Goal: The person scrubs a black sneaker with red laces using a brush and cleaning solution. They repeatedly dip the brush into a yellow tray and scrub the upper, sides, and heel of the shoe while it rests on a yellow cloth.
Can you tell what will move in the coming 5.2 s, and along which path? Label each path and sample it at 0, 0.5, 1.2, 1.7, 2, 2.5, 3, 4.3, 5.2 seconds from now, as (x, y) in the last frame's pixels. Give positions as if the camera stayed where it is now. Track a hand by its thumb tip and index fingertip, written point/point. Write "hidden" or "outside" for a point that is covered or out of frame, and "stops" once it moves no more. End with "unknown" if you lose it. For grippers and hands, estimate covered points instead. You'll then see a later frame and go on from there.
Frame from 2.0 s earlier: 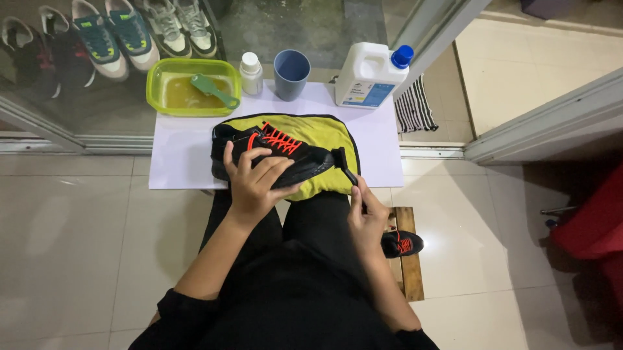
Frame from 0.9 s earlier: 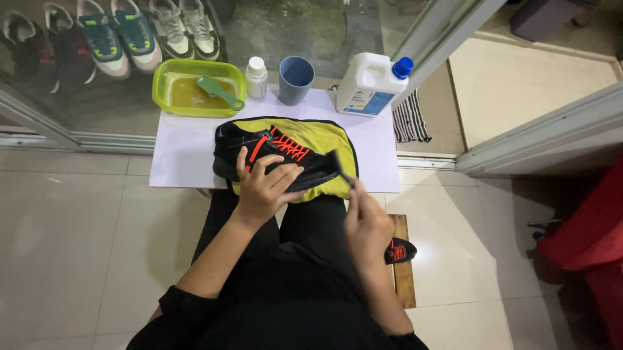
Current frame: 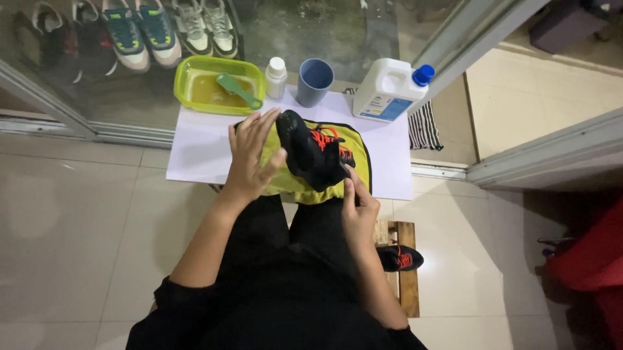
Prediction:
black sneaker with red laces: (313, 152) (278, 144) (269, 157) (274, 151) (273, 152) (274, 152) (276, 152) (308, 156) (316, 155)
small black brush: (346, 168) (268, 81) (219, 85) (283, 159) (262, 157) (286, 158) (278, 161) (308, 155) (277, 145)
left hand: (287, 152)/(279, 109) (250, 132)/(219, 110) (240, 141)/(223, 121) (238, 142)/(219, 138) (233, 140)/(218, 135) (236, 140)/(220, 135) (223, 138)/(218, 134) (292, 154)/(257, 142) (301, 162)/(262, 141)
right hand: (348, 180)/(346, 165) (291, 97)/(284, 89) (237, 91)/(233, 90) (298, 181)/(297, 167) (280, 176)/(273, 161) (302, 170)/(296, 160) (297, 175)/(291, 165) (323, 173)/(318, 159) (301, 159)/(289, 146)

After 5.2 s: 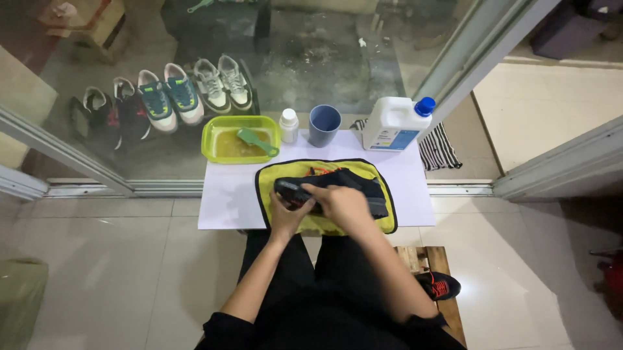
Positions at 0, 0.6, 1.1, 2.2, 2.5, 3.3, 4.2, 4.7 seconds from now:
small black brush: (295, 189) (308, 194) (313, 197) (329, 199) (322, 198) (339, 208) (371, 197) (368, 198)
left hand: (319, 201)/(282, 185) (316, 199)/(281, 184) (316, 201)/(280, 184) (298, 180)/(279, 184) (308, 183)/(287, 184) stops
right hand: (318, 199)/(307, 188) (331, 202)/(321, 192) (332, 202)/(321, 192) (348, 216)/(338, 203) (342, 219)/(332, 203) (352, 234)/(343, 212) (392, 205)/(379, 195) (384, 207)/(377, 197)

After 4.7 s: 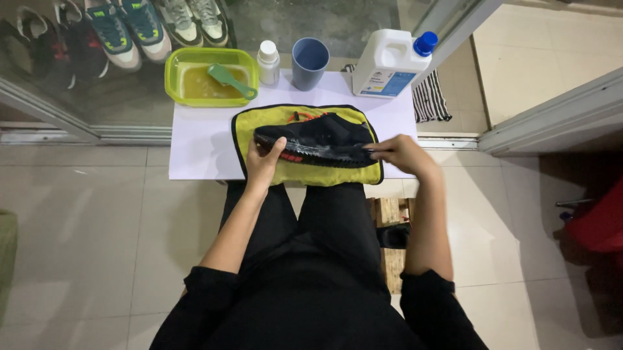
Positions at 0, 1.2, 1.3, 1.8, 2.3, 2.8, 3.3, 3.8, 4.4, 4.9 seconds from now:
black sneaker with red laces: (315, 141) (314, 154) (315, 154) (316, 150) (314, 152) (312, 154) (310, 157) (309, 151) stops
small black brush: (354, 148) (303, 152) (302, 160) (294, 156) (276, 147) (264, 138) (288, 141) (207, 82) (244, 82) (264, 134)
left hand: (288, 135)/(268, 133) (290, 163)/(266, 145) (289, 163)/(266, 145) (295, 155)/(265, 136) (293, 162)/(265, 137) (292, 162)/(263, 134) (291, 168)/(262, 136) (293, 158)/(268, 137) stops
right hand: (372, 157)/(364, 146) (317, 172)/(309, 153) (312, 177)/(306, 160) (321, 182)/(306, 162) (312, 164)/(292, 149) (287, 142)/(275, 135) (311, 141)/(299, 139) (232, 85)/(220, 82) (265, 93)/(263, 85) (294, 149)/(278, 135)

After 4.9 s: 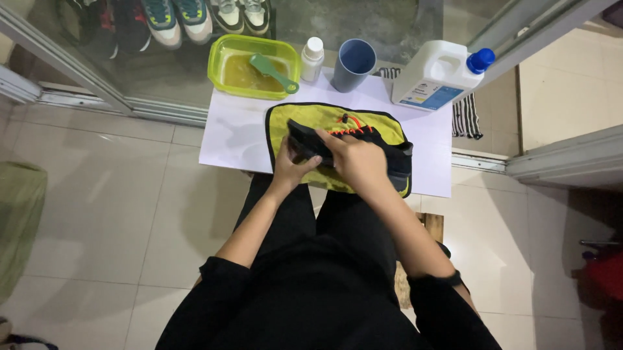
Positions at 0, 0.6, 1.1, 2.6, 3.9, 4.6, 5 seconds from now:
small black brush: (306, 130) (320, 133) (324, 138) (305, 129) (302, 124) (327, 142) (327, 156)
right hand: (334, 149)/(319, 133) (349, 149)/(337, 140) (357, 152)/(345, 148) (330, 141)/(320, 139) (335, 138)/(320, 130) (355, 169)/(341, 149) (349, 188)/(337, 166)

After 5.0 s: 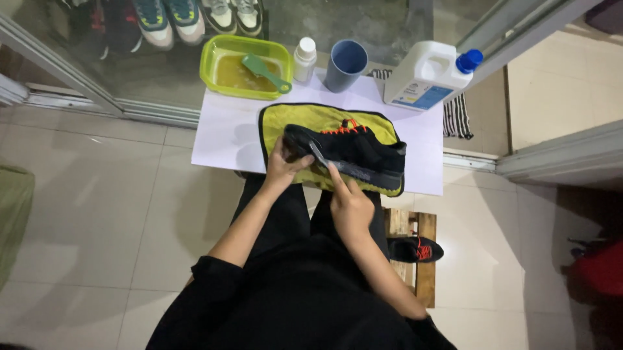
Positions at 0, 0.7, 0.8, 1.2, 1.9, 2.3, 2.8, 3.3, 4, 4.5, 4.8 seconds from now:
black sneaker with red laces: (346, 155) (349, 159) (345, 159) (343, 159) (342, 159) (342, 160) (339, 160) (339, 148) (336, 147) (341, 143) (340, 142)
small black brush: (319, 156) (289, 130) (296, 118) (296, 116) (300, 131) (299, 130) (319, 102) (253, 70) (274, 69) (317, 161) (329, 159)
left hand: (319, 156)/(301, 136) (317, 159)/(299, 137) (318, 160)/(297, 135) (318, 162)/(297, 135) (317, 164)/(295, 135) (316, 163)/(295, 135) (312, 174)/(293, 131) (310, 163)/(286, 118) (310, 143)/(284, 113) (308, 135)/(284, 110) (309, 137)/(284, 112)
right hand: (342, 187)/(329, 165) (319, 148)/(300, 132) (324, 132)/(305, 119) (325, 132)/(318, 129) (327, 138)/(316, 135) (324, 137)/(314, 133) (344, 123)/(335, 111) (276, 79)/(264, 72) (292, 89)/(292, 77) (328, 183)/(327, 173) (332, 182)/(329, 170)

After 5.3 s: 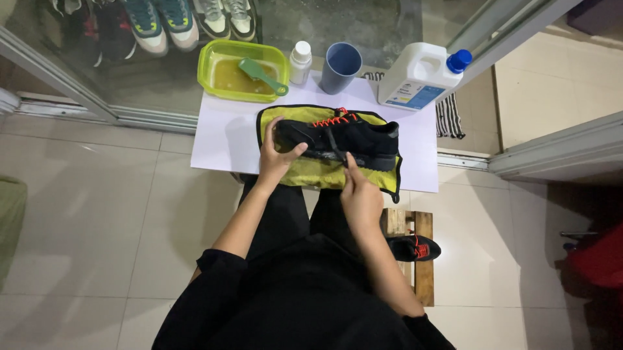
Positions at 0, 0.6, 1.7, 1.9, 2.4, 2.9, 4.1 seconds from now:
small black brush: (337, 149) (309, 135) (315, 133) (330, 132) (313, 127) (325, 151) (367, 137)
left hand: (308, 140)/(282, 113) (308, 146)/(282, 115) (310, 150)/(283, 120) (311, 152)/(285, 120) (310, 148)/(285, 118) (312, 144)/(284, 116) (322, 143)/(288, 121)
right hand: (348, 174)/(346, 156) (324, 159)/(320, 143) (329, 137)/(322, 131) (344, 136)/(336, 130) (335, 136)/(329, 136) (335, 184)/(333, 159) (368, 167)/(372, 148)

